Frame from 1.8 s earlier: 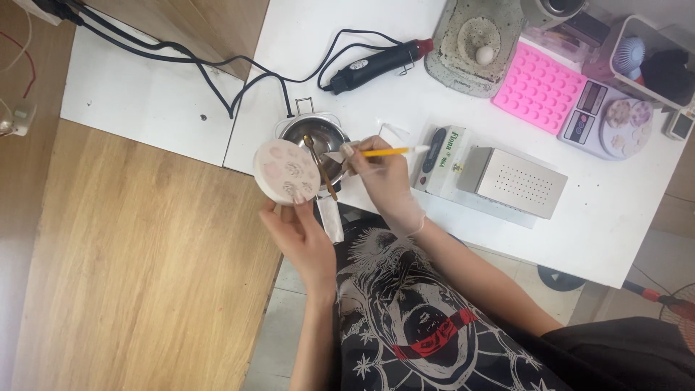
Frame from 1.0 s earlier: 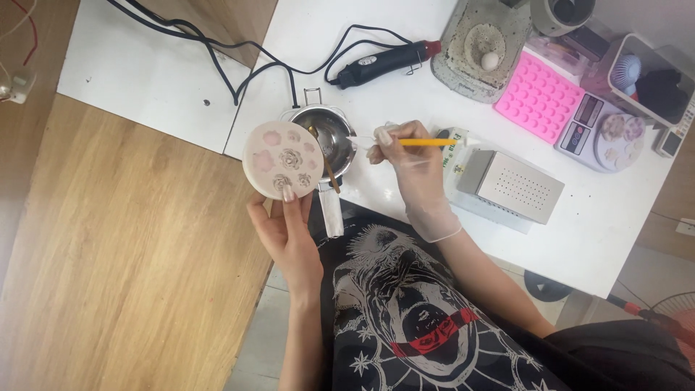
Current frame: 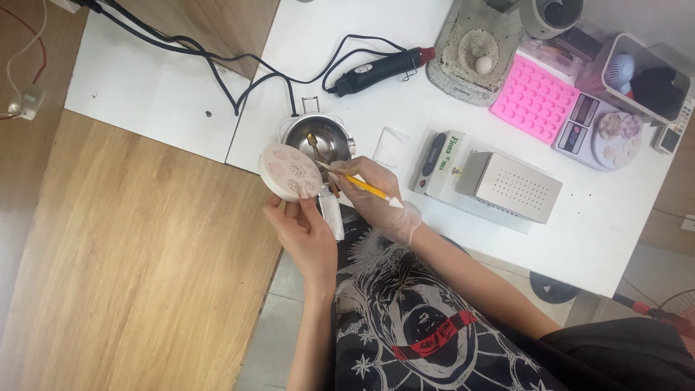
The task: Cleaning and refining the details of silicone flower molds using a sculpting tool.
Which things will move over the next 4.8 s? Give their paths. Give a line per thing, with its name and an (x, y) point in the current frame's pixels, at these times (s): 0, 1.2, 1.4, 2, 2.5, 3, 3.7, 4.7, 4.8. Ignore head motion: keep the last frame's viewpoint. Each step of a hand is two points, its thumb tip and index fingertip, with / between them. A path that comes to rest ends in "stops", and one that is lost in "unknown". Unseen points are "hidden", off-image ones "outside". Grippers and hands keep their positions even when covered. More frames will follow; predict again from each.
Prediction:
round white silicone flower mold: (290, 173) (290, 171) (292, 170) (289, 169) (302, 171) (319, 166) (396, 183) (411, 193) (411, 189)
yellow sculpting tool with white tips: (361, 184) (356, 193) (358, 182) (362, 172) (379, 171) (460, 181) (588, 258) (553, 212) (550, 202)
left hand: (307, 196)/(290, 190) (304, 194)/(289, 186) (306, 193)/(289, 186) (294, 189)/(285, 184) (285, 196)/(297, 181) (316, 208)/(300, 188) (386, 247)/(374, 212) (386, 242)/(369, 200) (388, 241)/(368, 199)
right hand: (333, 179)/(337, 175) (327, 185)/(332, 176) (334, 177)/(339, 169) (339, 165)/(344, 163) (352, 162)/(355, 161) (431, 166)/(429, 169) (518, 254)/(516, 245) (477, 215)/(488, 222) (481, 207)/(485, 212)

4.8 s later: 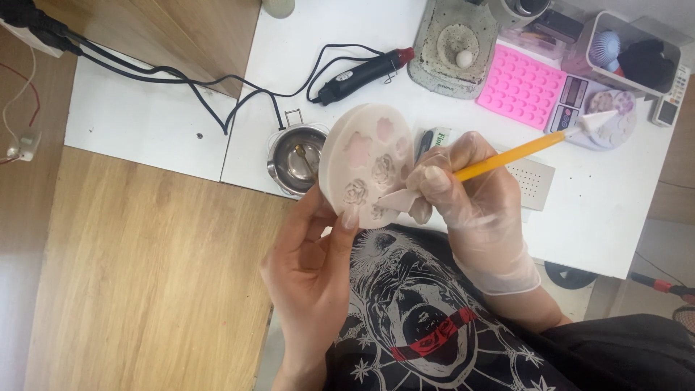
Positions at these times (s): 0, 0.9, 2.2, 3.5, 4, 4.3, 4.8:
round white silicone flower mold: (367, 166) (362, 158) (365, 167) (332, 241) (339, 234) (332, 237) (311, 235)
yellow sculpting tool with white tips: (496, 162) (473, 206) (464, 170) (365, 185) (367, 192) (371, 173) (370, 171)
left hand: (348, 217)/(328, 180) (330, 183)/(310, 137) (343, 206)/(322, 153) (303, 221)/(316, 211) (317, 212)/(337, 207) (307, 215)/(324, 208) (282, 216)/(300, 205)
right hand: (430, 174)/(440, 181) (416, 195)/(435, 185) (399, 176)/(399, 166) (349, 187)/(342, 177) (355, 191)/(345, 179) (351, 176)/(348, 166) (352, 175)/(352, 170)

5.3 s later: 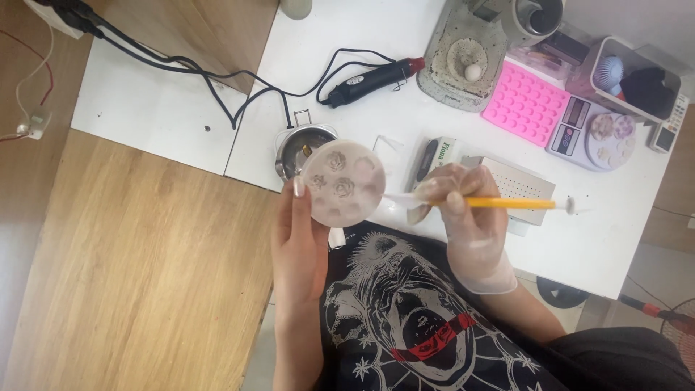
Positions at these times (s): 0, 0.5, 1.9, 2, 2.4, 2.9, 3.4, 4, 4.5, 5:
round white silicone flower mold: (342, 184) (382, 196) (378, 206) (380, 210) (390, 220) (392, 208) (391, 208) (387, 210) (401, 208) (398, 202)
yellow sculpting tool with white tips: (485, 202) (520, 224) (499, 230) (506, 240) (504, 260) (529, 269) (513, 268) (517, 260) (567, 253) (560, 260)
left hand: (295, 191)/(311, 174) (339, 205)/(346, 181) (329, 198)/(341, 180) (333, 194)/(347, 178) (349, 191)/(364, 181) (349, 198)/(358, 179) (345, 207)/(353, 184) (336, 211)/(347, 189) (344, 209)/(356, 177) (377, 241)/(352, 174)
right hand: (449, 189)/(446, 191) (459, 209)/(466, 210) (424, 225)/(414, 210) (428, 232)/(416, 215) (424, 252)/(410, 233) (451, 250)/(434, 232) (430, 243)/(424, 226) (442, 250)/(423, 233) (503, 231)/(487, 218) (494, 240)/(469, 225)

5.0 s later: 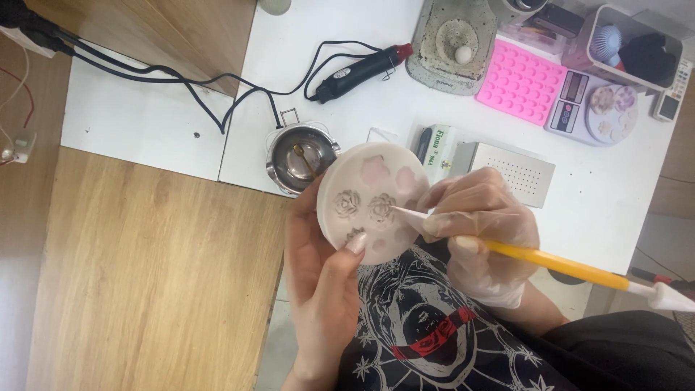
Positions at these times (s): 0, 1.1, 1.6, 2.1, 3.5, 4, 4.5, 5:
round white silicone flower mold: (374, 203) (376, 201) (375, 197) (376, 196) (374, 196) (291, 241) (345, 237) (343, 233)
yellow sculpting tool with white tips: (534, 257) (504, 235) (522, 215) (511, 212) (495, 197) (413, 166) (363, 196) (366, 200)
left hand: (353, 245)/(326, 177) (354, 240)/(328, 185) (352, 236)/(328, 182) (355, 236)/(322, 184) (354, 234)/(320, 189) (245, 236)/(274, 222) (325, 215)/(342, 213) (321, 213)/(335, 209)
right hand: (464, 240)/(443, 224) (431, 212)/(449, 198) (455, 193)/(459, 194) (432, 194)/(442, 197) (438, 186)/(436, 193) (387, 165)/(388, 161) (349, 189)/(344, 183) (357, 195)/(346, 187)

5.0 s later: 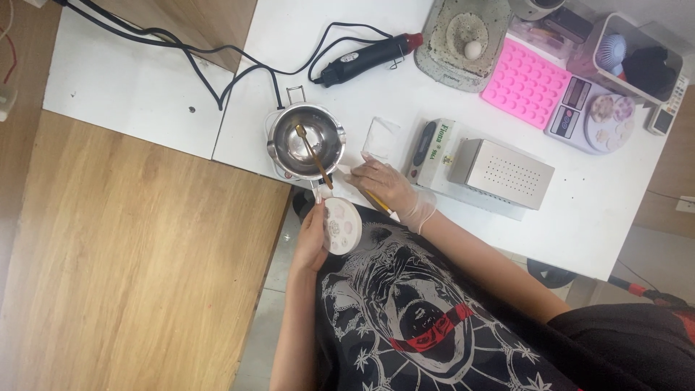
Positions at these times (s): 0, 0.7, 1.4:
yellow sculpting tool with white tips: (370, 194) (373, 169) (387, 179)
right hand: (361, 188)/(350, 179) (351, 165)/(356, 168) (365, 174)/(371, 178)

